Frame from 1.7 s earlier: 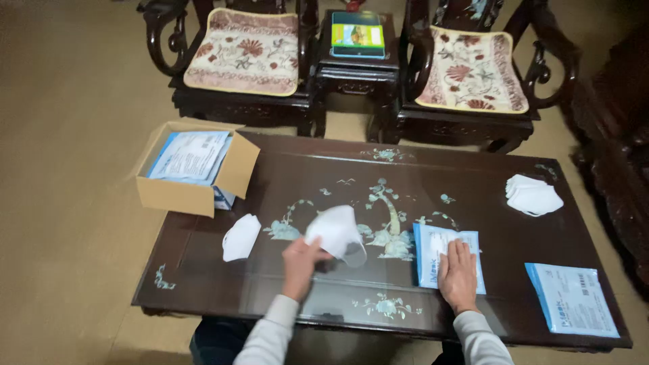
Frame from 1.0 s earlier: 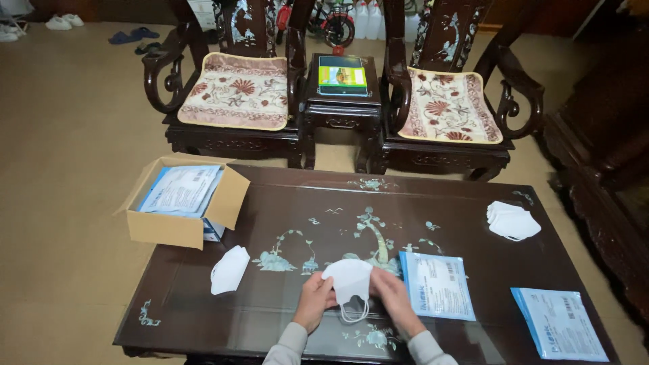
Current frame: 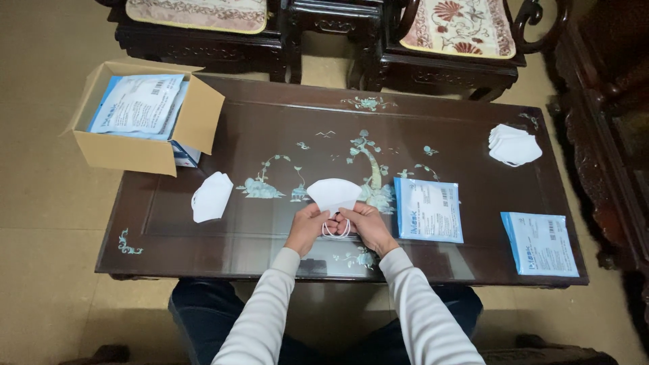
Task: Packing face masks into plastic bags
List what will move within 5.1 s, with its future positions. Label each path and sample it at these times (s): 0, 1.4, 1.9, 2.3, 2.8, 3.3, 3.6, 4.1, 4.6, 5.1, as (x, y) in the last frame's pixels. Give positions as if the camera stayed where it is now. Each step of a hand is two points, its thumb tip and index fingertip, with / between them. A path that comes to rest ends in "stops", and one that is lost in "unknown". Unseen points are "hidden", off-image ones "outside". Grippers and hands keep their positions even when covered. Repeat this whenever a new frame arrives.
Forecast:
white folded face mask: (334, 195) (329, 211) (351, 221) (330, 211) (335, 209) hidden hidden hidden hidden hidden
blue and white plastic mask bag: (428, 210) (429, 210) (385, 207) (363, 212) (354, 212) (352, 213) (352, 213) (350, 215) (357, 214) (421, 206)
left hand: (331, 211)/(332, 208) (326, 205)/(323, 204) (355, 216)/(351, 215) (334, 211)/(332, 210) (333, 189)/(348, 198) (355, 212)/(344, 209) (354, 206)/(348, 207) (339, 214)/(331, 215) (337, 209)/(329, 205) (220, 209)/(194, 204)
right hand: (338, 210)/(336, 209) (401, 212)/(409, 209) (371, 217)/(373, 218) (344, 221)/(346, 224) (359, 212)/(368, 193) (357, 213)/(367, 191) (356, 214)/(362, 193) (351, 215)/(359, 193) (349, 219)/(355, 198) (411, 206)/(417, 191)

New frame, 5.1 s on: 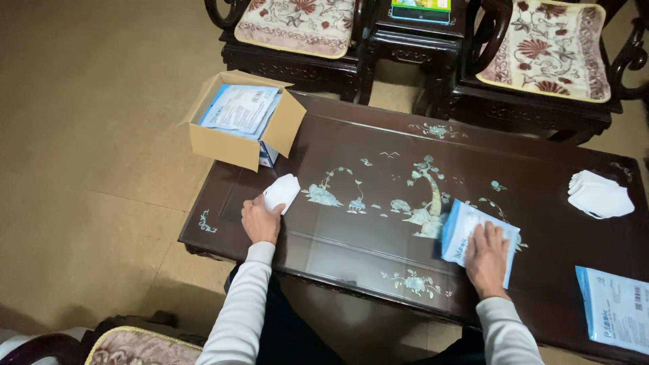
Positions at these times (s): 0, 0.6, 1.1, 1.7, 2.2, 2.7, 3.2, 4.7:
white folded face mask: (282, 193) (333, 199) (391, 214) (389, 214) (384, 238) (384, 228) (384, 229) hidden
blue and white plastic mask bag: (480, 241) (482, 243) (483, 244) (483, 244) (483, 244) (483, 244) (483, 242) (416, 238)
left hand: (283, 207)/(262, 198) (324, 208)/(319, 203) (384, 223)/(379, 223) (388, 230)/(386, 227) (383, 224)/(383, 218) (383, 223)/(380, 221) (383, 222)/(381, 220) (417, 231)/(412, 232)
right hand: (469, 239)/(477, 224) (463, 231)/(479, 219) (398, 222)/(395, 227) (393, 227)/(395, 228) (396, 231)/(398, 224) (459, 224)/(465, 216) (454, 234)/(460, 236) (416, 236)/(428, 215)

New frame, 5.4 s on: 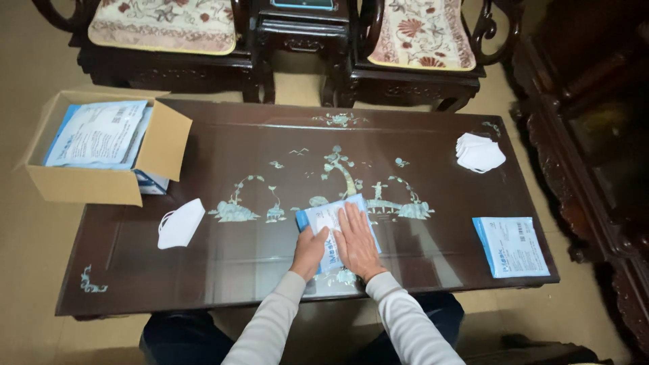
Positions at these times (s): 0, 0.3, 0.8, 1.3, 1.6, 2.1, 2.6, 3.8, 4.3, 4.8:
white folded face mask: (180, 224) (180, 224) (180, 224) (180, 224) (180, 224) (186, 222) (223, 210) (307, 211) (309, 232) (306, 222)
blue and white plastic mask bag: (337, 233) (338, 232) (340, 232) (400, 220) stops
left hand: (330, 226)/(326, 224) (329, 227)/(326, 226) (286, 225)/(286, 221) (287, 225)/(285, 217) (197, 225)/(186, 218) (184, 238)/(163, 236) (219, 222)/(206, 222) (309, 226)/(307, 224) (307, 236)/(305, 226) (307, 218)/(302, 218)
right hand: (335, 233)/(339, 210) (333, 233)/(338, 210) (332, 231)/(339, 209) (396, 219)/(403, 201) (392, 218)/(400, 201) (392, 218)/(401, 202) (389, 220)/(405, 200) (314, 223)/(313, 226) (325, 222)/(319, 219) (323, 221)/(328, 215)

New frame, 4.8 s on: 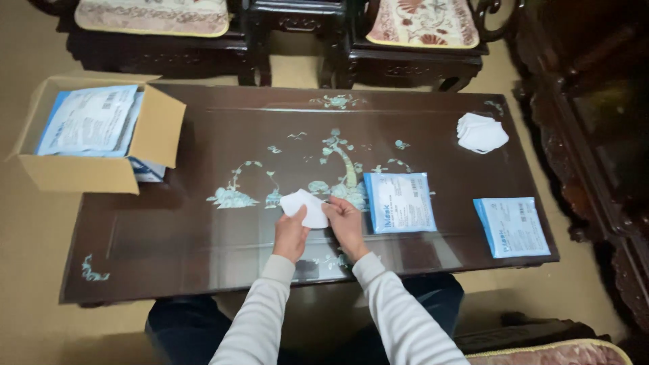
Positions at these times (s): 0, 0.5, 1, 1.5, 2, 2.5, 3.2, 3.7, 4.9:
white folded face mask: (306, 208) (308, 209) (309, 210) (333, 217) (310, 211) (311, 213) hidden hidden hidden
blue and white plastic mask bag: (400, 203) (400, 203) (402, 202) (366, 203) (349, 209) (335, 213) (336, 215) (337, 217) (168, 107)
left hand: (307, 203)/(303, 203) (307, 205)/(305, 203) (307, 206)/(305, 203) (332, 214)/(330, 215) (307, 209)/(303, 209) (297, 190)/(320, 198) (336, 211)/(328, 211) (336, 208)/(332, 210) (102, 121)/(108, 126)
right hand: (323, 206)/(328, 200) (369, 204)/(387, 192) (376, 202)/(382, 202) (354, 211)/(356, 213) (327, 218)/(330, 221) (341, 207)/(352, 190) (344, 213)/(351, 191) (344, 213)/(350, 191) (373, 211)/(391, 198)

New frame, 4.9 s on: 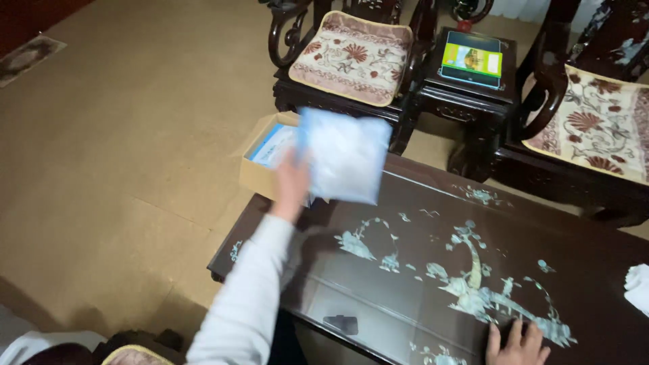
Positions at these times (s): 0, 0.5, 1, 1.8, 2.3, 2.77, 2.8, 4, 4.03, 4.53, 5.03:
blue and white plastic mask bag: (343, 156) (292, 141) stops
stack of white face masks: (638, 287) (638, 287) (638, 287) (638, 287) (635, 288) (579, 317) (568, 316) (328, 232) stops
left hand: (305, 156)/(305, 160) (285, 125)/(277, 102) (305, 156)/(296, 134) (395, 268)/(390, 248) (374, 269)/(370, 251) (397, 269)/(389, 249) (398, 269)/(390, 249) (319, 235)/(304, 225) (319, 235)/(305, 226) (422, 282)/(416, 278) (432, 290)/(428, 288)

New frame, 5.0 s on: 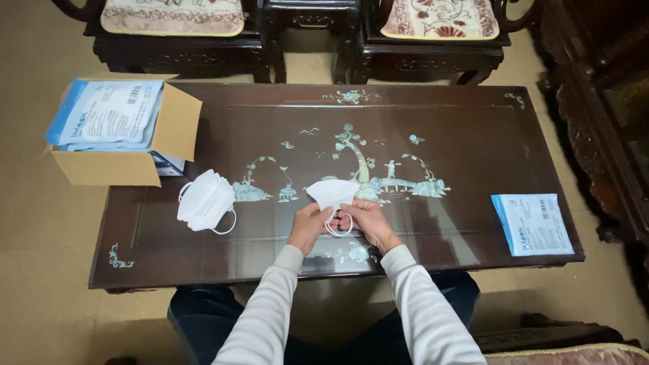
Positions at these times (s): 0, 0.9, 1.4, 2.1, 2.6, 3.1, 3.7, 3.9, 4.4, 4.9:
white folded face mask: (333, 195) (322, 204) (320, 204) (318, 205) (320, 211) (346, 214) (334, 209) hidden hidden hidden
blue and white plastic mask bag: (532, 224) (532, 224) (538, 224) (391, 185) (383, 188) (374, 192) (353, 206) stops
right hand: (339, 206)/(338, 208) (346, 205)/(347, 200) (501, 233)/(517, 225) (362, 197)/(372, 189) (360, 202)/(365, 200) (364, 202)/(364, 203) (353, 206)/(359, 187) (353, 207)/(360, 186) (352, 209)/(358, 187) (349, 209)/(353, 189)

